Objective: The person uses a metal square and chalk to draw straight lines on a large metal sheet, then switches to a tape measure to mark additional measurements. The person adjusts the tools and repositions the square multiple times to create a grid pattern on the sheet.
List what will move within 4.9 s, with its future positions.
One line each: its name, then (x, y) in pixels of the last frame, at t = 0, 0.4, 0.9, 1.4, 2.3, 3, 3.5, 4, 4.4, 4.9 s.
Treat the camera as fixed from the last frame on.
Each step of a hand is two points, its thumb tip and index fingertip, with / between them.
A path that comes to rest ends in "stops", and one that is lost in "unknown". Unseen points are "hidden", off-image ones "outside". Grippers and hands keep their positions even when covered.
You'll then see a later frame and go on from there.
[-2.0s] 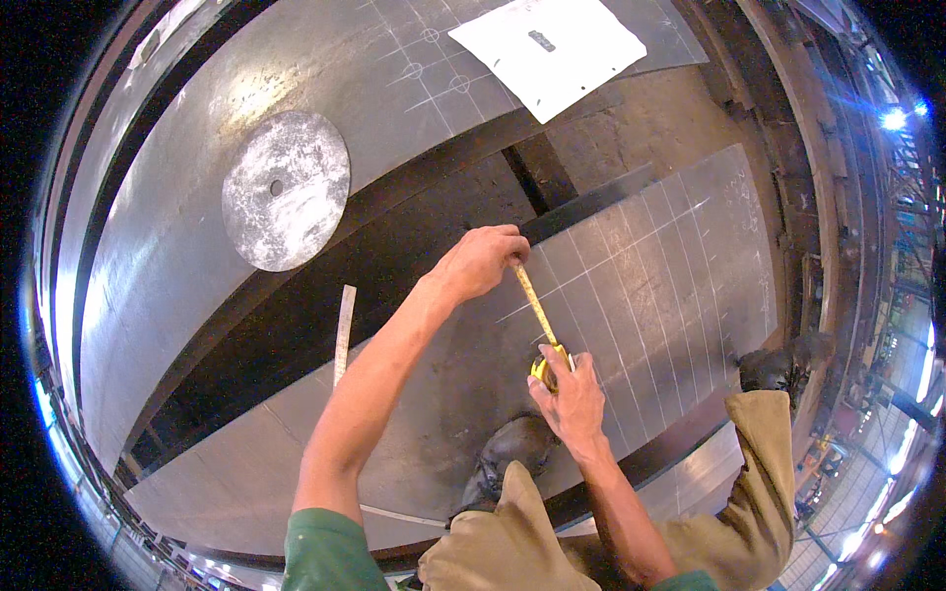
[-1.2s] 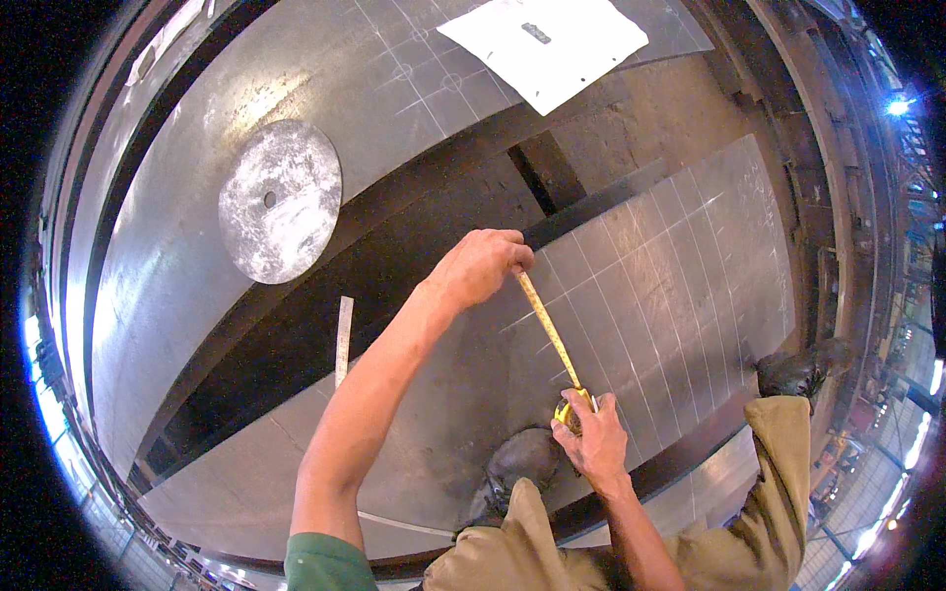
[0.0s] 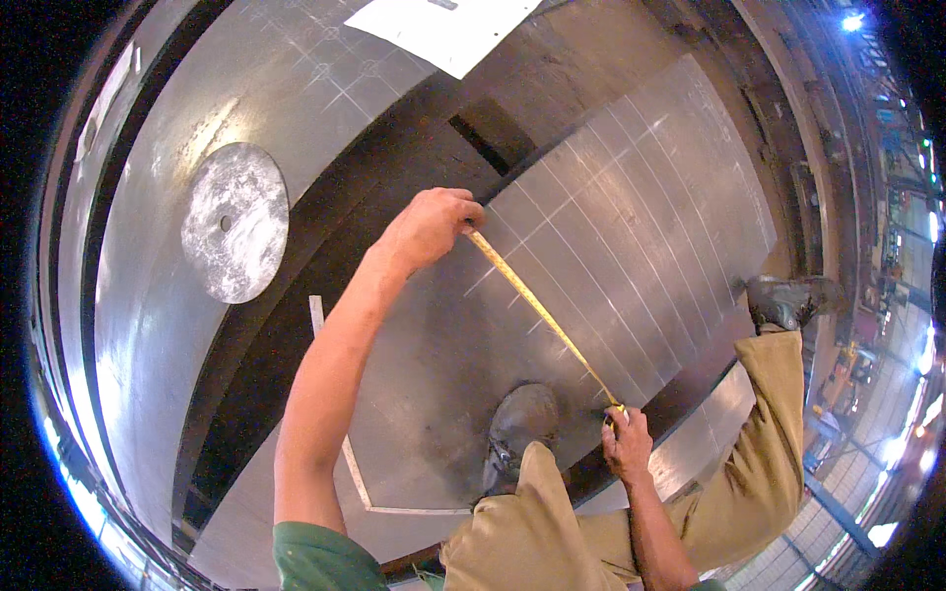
yellow tape measure: (615, 414) (640, 424) (648, 430) (651, 429) (650, 430) (650, 430) (648, 433) (648, 434) (647, 435) (653, 444)
left hand: (463, 225)/(475, 222) (460, 220)/(465, 214) (453, 221)/(462, 212) (450, 220)/(457, 213) (446, 222)/(449, 213) (450, 221)/(453, 208) (462, 233)/(467, 220) (463, 234)/(466, 219) (462, 232)/(467, 218) (462, 221)/(467, 208)
right hand: (606, 428)/(613, 412) (619, 436)/(635, 415) (625, 439)/(636, 417) (628, 438)/(637, 416) (630, 441)/(640, 416) (627, 440)/(639, 415) (628, 443)/(640, 418) (630, 443)/(642, 420) (634, 443)/(643, 421) (644, 441)/(647, 428)

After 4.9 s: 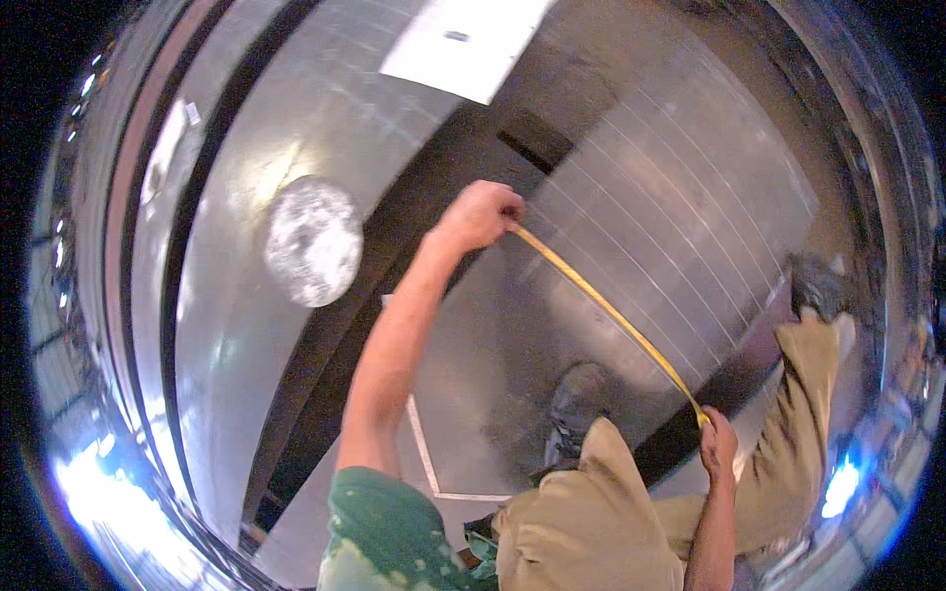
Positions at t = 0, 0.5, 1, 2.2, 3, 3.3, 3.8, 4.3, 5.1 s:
yellow tape measure: (704, 421) (849, 465) (795, 355) (763, 265) (760, 265) (771, 247) (772, 245) (777, 254) (707, 353)
left hand: (510, 222)/(513, 210) (479, 218)/(475, 205) (414, 227)/(415, 215) (523, 157)/(525, 150) (603, 96)/(600, 92) (638, 105)/(640, 95) (635, 107)/(635, 98) (637, 108)/(634, 99) (515, 210)/(514, 199)
right hand: (703, 424)/(706, 412) (845, 447)/(852, 425) (784, 356)/(778, 336) (758, 262)/(760, 255) (753, 267)/(760, 254) (753, 269)/(761, 255) (756, 266)/(762, 254) (761, 277)/(767, 263) (690, 372)/(695, 353)

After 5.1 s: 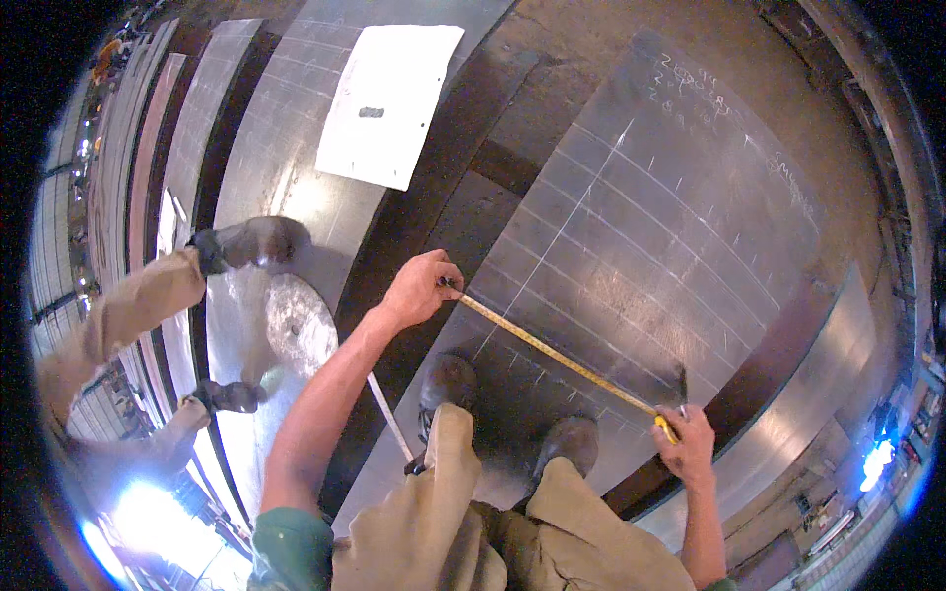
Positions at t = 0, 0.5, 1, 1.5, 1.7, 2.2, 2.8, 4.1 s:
yellow tape measure: (665, 426) (646, 444) (652, 424) (657, 442) (656, 450) (654, 456) (654, 458) (649, 447)
left hand: (460, 294)/(458, 283) (476, 296)/(470, 283) (484, 293)/(479, 283) (474, 301)/(469, 288) (477, 303)/(474, 292) (476, 303)/(473, 296) (472, 303)/(471, 294) (468, 317)/(461, 302)
right hand: (659, 431)/(667, 411) (646, 435)/(655, 418) (651, 409)/(658, 391) (659, 433)/(669, 416) (658, 442)/(667, 425) (659, 445)/(668, 430) (657, 447)/(668, 430) (643, 449)/(662, 427)

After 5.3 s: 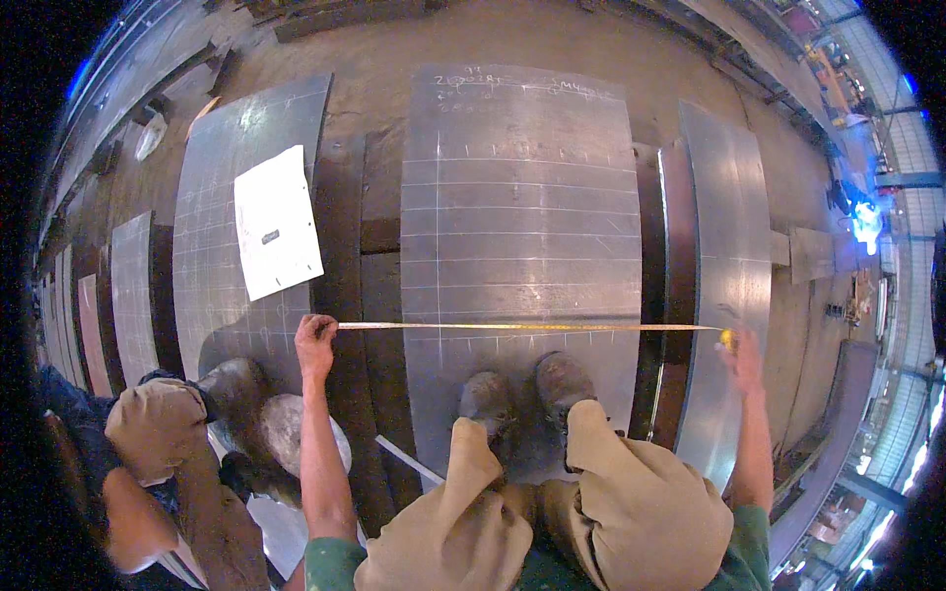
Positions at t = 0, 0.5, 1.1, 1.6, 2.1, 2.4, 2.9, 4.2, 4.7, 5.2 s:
yellow tape measure: (726, 340) (630, 417) (618, 411) stops
left hand: (334, 326)/(332, 323) (408, 337)/(405, 331) (417, 335)/(415, 326) (417, 336)/(412, 329) (418, 337)/(413, 328) (417, 337)/(411, 329) (412, 336)/(407, 329) (392, 338)/(387, 334) stops
right hand: (718, 348)/(734, 328) (648, 399)/(639, 406) (655, 323)/(661, 307) (663, 323)/(663, 320) (664, 326)/(664, 322) (663, 325)/(662, 321) (662, 328)/(657, 321) (655, 340)/(652, 325) stops

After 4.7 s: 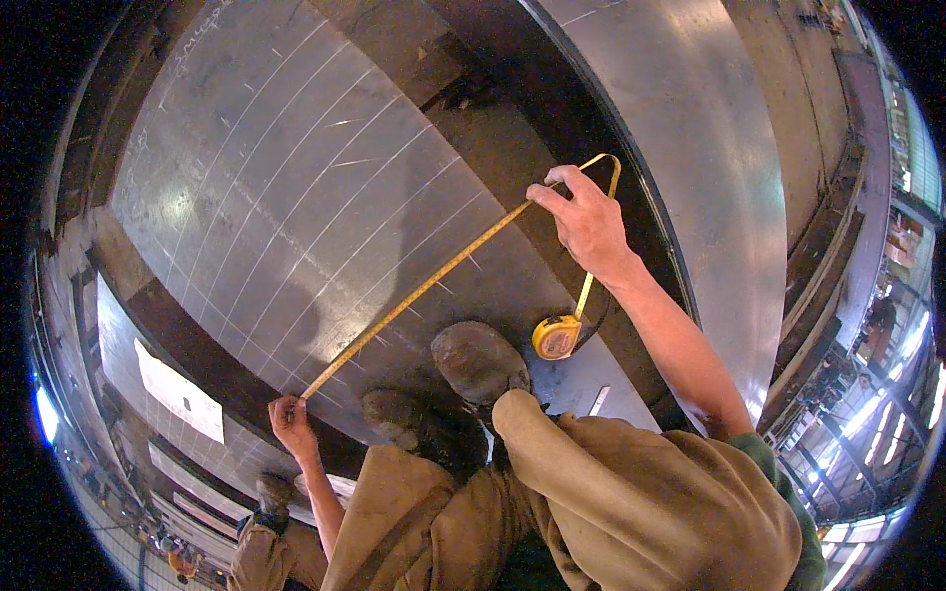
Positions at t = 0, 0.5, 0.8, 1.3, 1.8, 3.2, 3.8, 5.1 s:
yellow tape measure: (556, 337) (555, 337) (556, 338) (559, 326) (398, 281) (547, 352) stops
left hand: (301, 400)/(295, 401) (302, 402)/(296, 402) (305, 401)/(299, 402) (301, 364)/(299, 359) (320, 364)/(310, 361) (313, 373)/(314, 373) (302, 376)/(320, 358) (305, 375)/(315, 364)
right hand: (560, 212)/(534, 192) (562, 208)/(538, 194) (564, 200)/(536, 186) (582, 162)/(570, 143) (557, 153)/(547, 144) (538, 196)/(529, 191) (522, 203)/(519, 199) (522, 204)/(517, 197)

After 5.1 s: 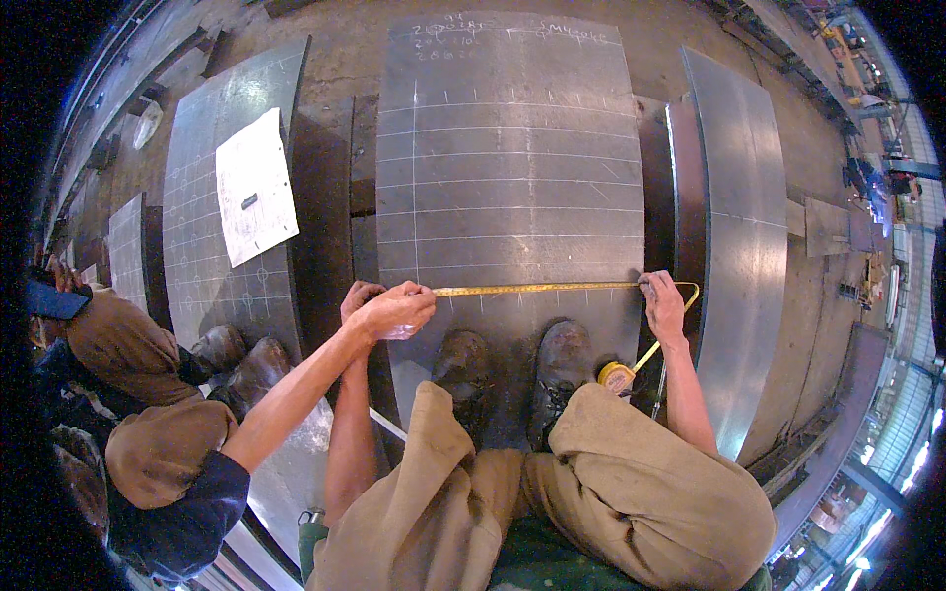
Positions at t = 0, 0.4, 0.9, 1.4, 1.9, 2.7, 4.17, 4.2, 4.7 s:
left hand: (382, 288)/(397, 287) (385, 288)/(396, 286) (389, 293)/(395, 288) (391, 295)/(386, 291) (392, 294)/(386, 289) (391, 293)/(387, 288) (388, 294)/(386, 288) (388, 293)/(387, 288) (376, 289)/(378, 286)

